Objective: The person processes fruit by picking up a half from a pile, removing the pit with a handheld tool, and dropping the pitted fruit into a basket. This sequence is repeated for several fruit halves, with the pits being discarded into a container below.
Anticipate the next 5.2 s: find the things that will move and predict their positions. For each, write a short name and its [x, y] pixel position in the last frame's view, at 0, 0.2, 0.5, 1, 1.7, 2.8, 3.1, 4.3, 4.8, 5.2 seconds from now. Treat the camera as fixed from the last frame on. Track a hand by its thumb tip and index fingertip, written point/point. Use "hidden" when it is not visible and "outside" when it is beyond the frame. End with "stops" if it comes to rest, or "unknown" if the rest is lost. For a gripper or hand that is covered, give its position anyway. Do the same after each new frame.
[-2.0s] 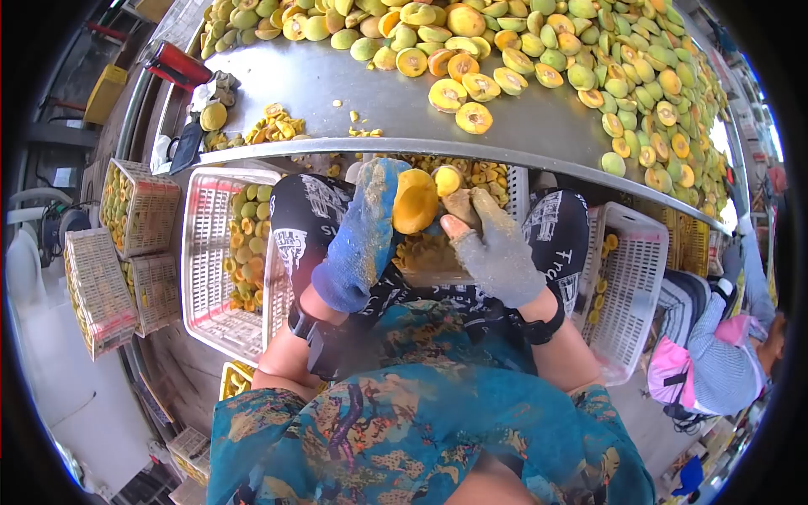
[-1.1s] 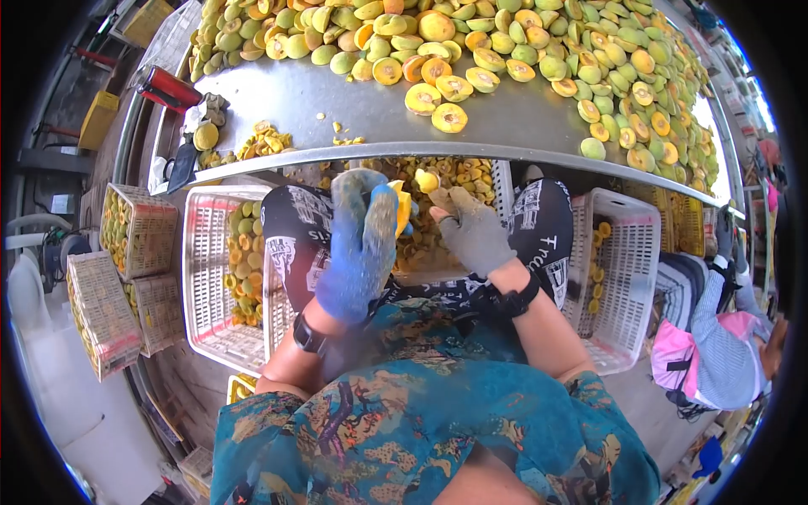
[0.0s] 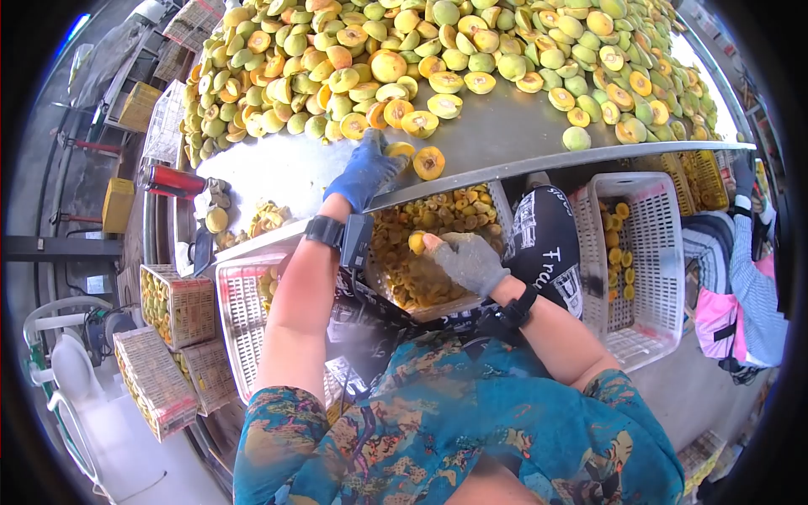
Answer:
wooden-handled pitting tool: [429, 245] [439, 240] [431, 250] [418, 271] [391, 300] [403, 306] [400, 313] [383, 344] [397, 296] [414, 278]
yellow peach half: [400, 154] [366, 160] [336, 243] [353, 290] [345, 318] [380, 310] [400, 311] [385, 267] [367, 260] [353, 249]
peach pit with yellow flesh: [417, 241] [428, 233] [421, 238] [403, 258] hidden hidden hidden hidden hidden hidden
peach pit with yellow flesh: hidden hidden hidden hidden hidden hidden hidden [360, 336] [375, 317] hidden
left hand: [403, 160]/[387, 143] [368, 148]/[370, 136] [308, 210]/[347, 190] [373, 272]/[355, 247] [339, 283]/[359, 261] [352, 258]/[397, 264] [373, 283]/[399, 274] [356, 234]/[365, 207] [371, 260]/[345, 223] [365, 257]/[375, 243]
right hand: [426, 240]/[436, 253] [435, 234]/[440, 249] [430, 241]/[434, 265] [415, 265]/[424, 283] [378, 319]/[384, 300] [391, 330]/[408, 336] [388, 350]/[402, 361] [382, 353]/[394, 352] [402, 296]/[415, 322] [402, 307]/[407, 293]

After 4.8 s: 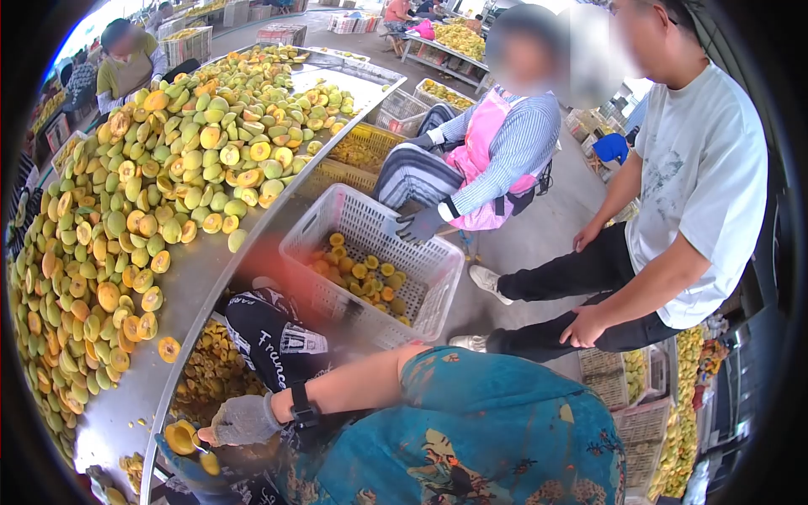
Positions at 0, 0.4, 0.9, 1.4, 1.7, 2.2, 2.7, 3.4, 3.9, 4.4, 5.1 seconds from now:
wooden-handled pitting tool: [206, 441] [202, 422] [200, 417] [197, 401] [204, 413] [203, 407] [221, 401] [221, 389] [186, 413] [198, 434] [188, 400]
yellow peach half: [181, 437] [164, 424] [170, 440] [188, 432] [183, 433] [172, 443] hidden hidden hidden hidden hidden
yellow peach half: [120, 360] [120, 360] [120, 360] [120, 360] [120, 360] [120, 360] [120, 360] [130, 375] [142, 406] [172, 434] [188, 438]
left hand: [191, 438]/[160, 428] [177, 435]/[174, 422] [158, 444]/[150, 419] [182, 433]/[171, 425] [177, 433]/[162, 421] [172, 444]/[153, 438] unknown
right hand: [204, 437]/[236, 448] [214, 444]/[211, 434] [203, 436]/[203, 427] [201, 421]/[197, 411] [216, 430]/[202, 401] [216, 419]/[205, 397] [227, 409]/[225, 393] [231, 403]/[230, 394] [194, 432]/[186, 399] [207, 453]/[189, 424] [196, 430]/[182, 408]

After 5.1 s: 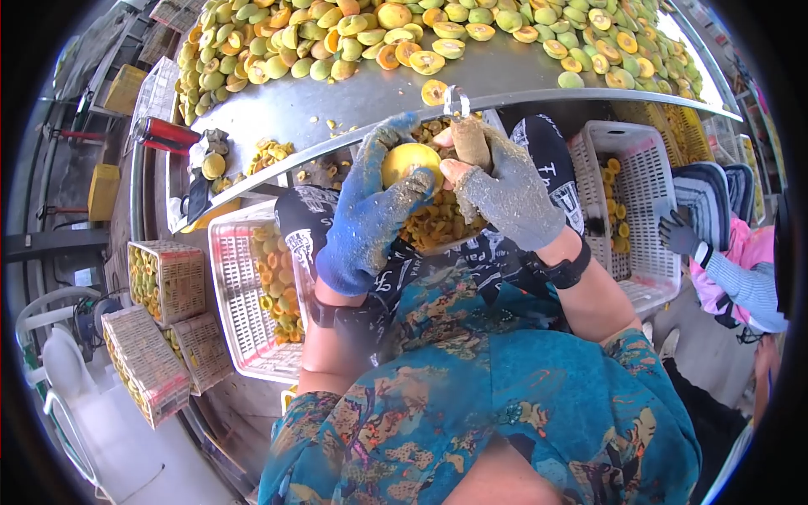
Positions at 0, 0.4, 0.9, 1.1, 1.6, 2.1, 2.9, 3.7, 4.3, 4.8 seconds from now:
wooden-handled pitting tool: [468, 139] [421, 197] [431, 194] [429, 203] [429, 205] [433, 210] [427, 213] [449, 184] [468, 174] [467, 146]
yellow peach half: [412, 168] [376, 157] [402, 170] [407, 172] [408, 171] [429, 175] [424, 176] [398, 132] [343, 160] hidden
left hand: [418, 169]/[405, 125] [331, 132]/[369, 122] [380, 158]/[381, 129] [372, 155]/[393, 132] [366, 160]/[413, 137] [367, 162]/[442, 152] [368, 133]/[426, 171] [387, 110]/[403, 99] [324, 148]/[327, 137] [350, 119]/[360, 103]
right hand: [445, 168]/[444, 138] [417, 221]/[424, 184] [422, 223]/[425, 181] [420, 227]/[422, 189] [416, 232]/[405, 196] [416, 240]/[411, 198] [415, 246]/[417, 233] [452, 166]/[434, 201] [472, 136]/[455, 181] [469, 130]/[456, 158]

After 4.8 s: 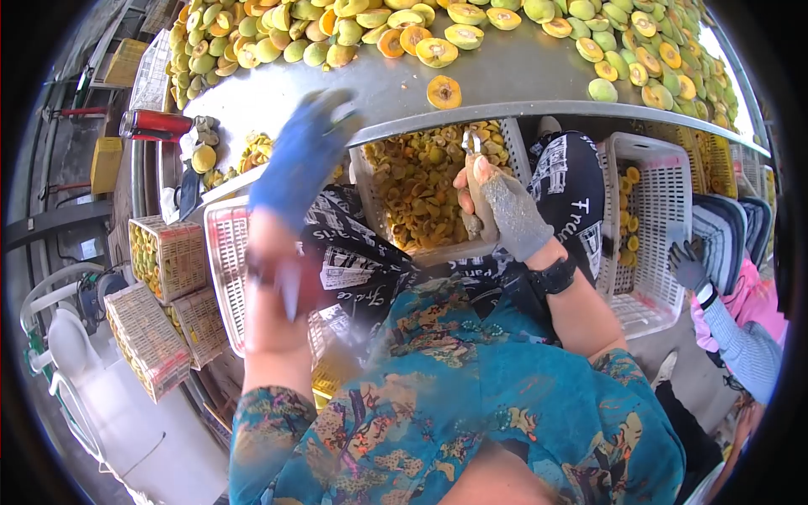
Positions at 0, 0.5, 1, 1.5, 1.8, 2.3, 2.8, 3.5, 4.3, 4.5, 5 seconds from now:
wooden-handled pitting tool: [476, 177] [486, 162] [428, 206] [394, 256] [398, 281] [386, 288] [411, 266] [436, 220] [494, 147] [486, 155] [431, 218]
orange-yellow peach half: [443, 92] [432, 78] [392, 183] [351, 246] [361, 272] [368, 252] [370, 191] hidden hidden hidden hidden
yellow peach half: [437, 52] [437, 52] [437, 52] [437, 52] [437, 52] [437, 52] [437, 52] [437, 52] [464, 69] [442, 76] [394, 198]
peach pit with yellow flesh: hidden hidden hidden hidden hidden hidden [383, 257] [423, 200] hidden hidden hidden
left hand: [340, 132]/[353, 113] [436, 73]/[432, 64] [356, 163]/[396, 132] [281, 235]/[366, 195] [290, 230]/[381, 225] [306, 195]/[381, 231] [325, 158]/[377, 159] [197, 224]/[184, 218] [470, 73]/[458, 53] [437, 62]/[446, 58] [313, 179]/[399, 147]
right hand: [481, 160]/[462, 187] [467, 170]/[466, 177] [408, 230]/[424, 194] [381, 283]/[381, 247] [383, 310]/[381, 284] [390, 314]/[383, 325] [394, 296]/[400, 259] [435, 208]/[429, 226] [486, 153]/[485, 148] [473, 169]/[473, 154] [414, 243]/[424, 214]

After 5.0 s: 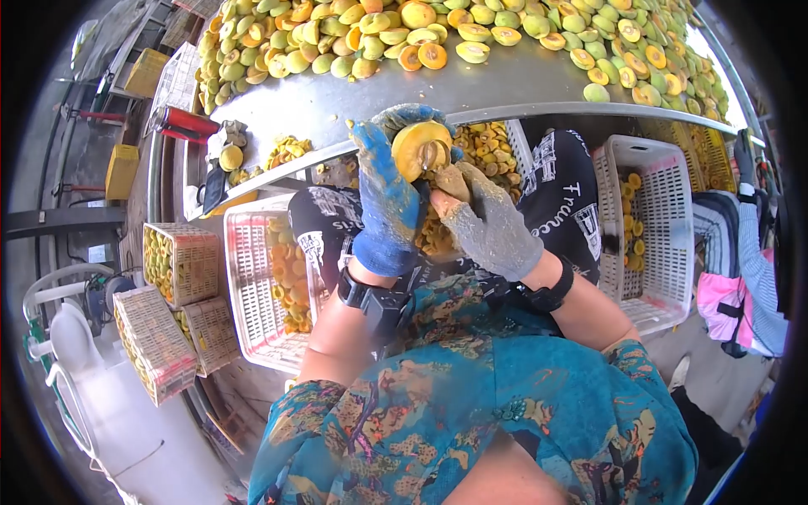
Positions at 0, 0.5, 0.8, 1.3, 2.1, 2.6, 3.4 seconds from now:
wooden-handled pitting tool: [449, 182] [425, 218] [428, 218] [439, 225] [447, 243] [447, 249] [452, 208]
yellow peach half: [422, 149] [388, 203] [390, 203] [404, 206] [430, 221] [434, 224] [418, 154]
left hand: [358, 130]/[423, 120] [327, 188]/[390, 160] [330, 189]/[389, 162] [336, 187]/[402, 159] [374, 191]/[429, 180] [407, 176]/[450, 204] [413, 145]/[416, 139]
right hand: [436, 200]/[443, 182] [414, 244]/[413, 217] [423, 239]/[418, 217] [427, 244]/[423, 222] [435, 274]/[432, 259] [439, 282]/[437, 286] [454, 191]/[439, 218]

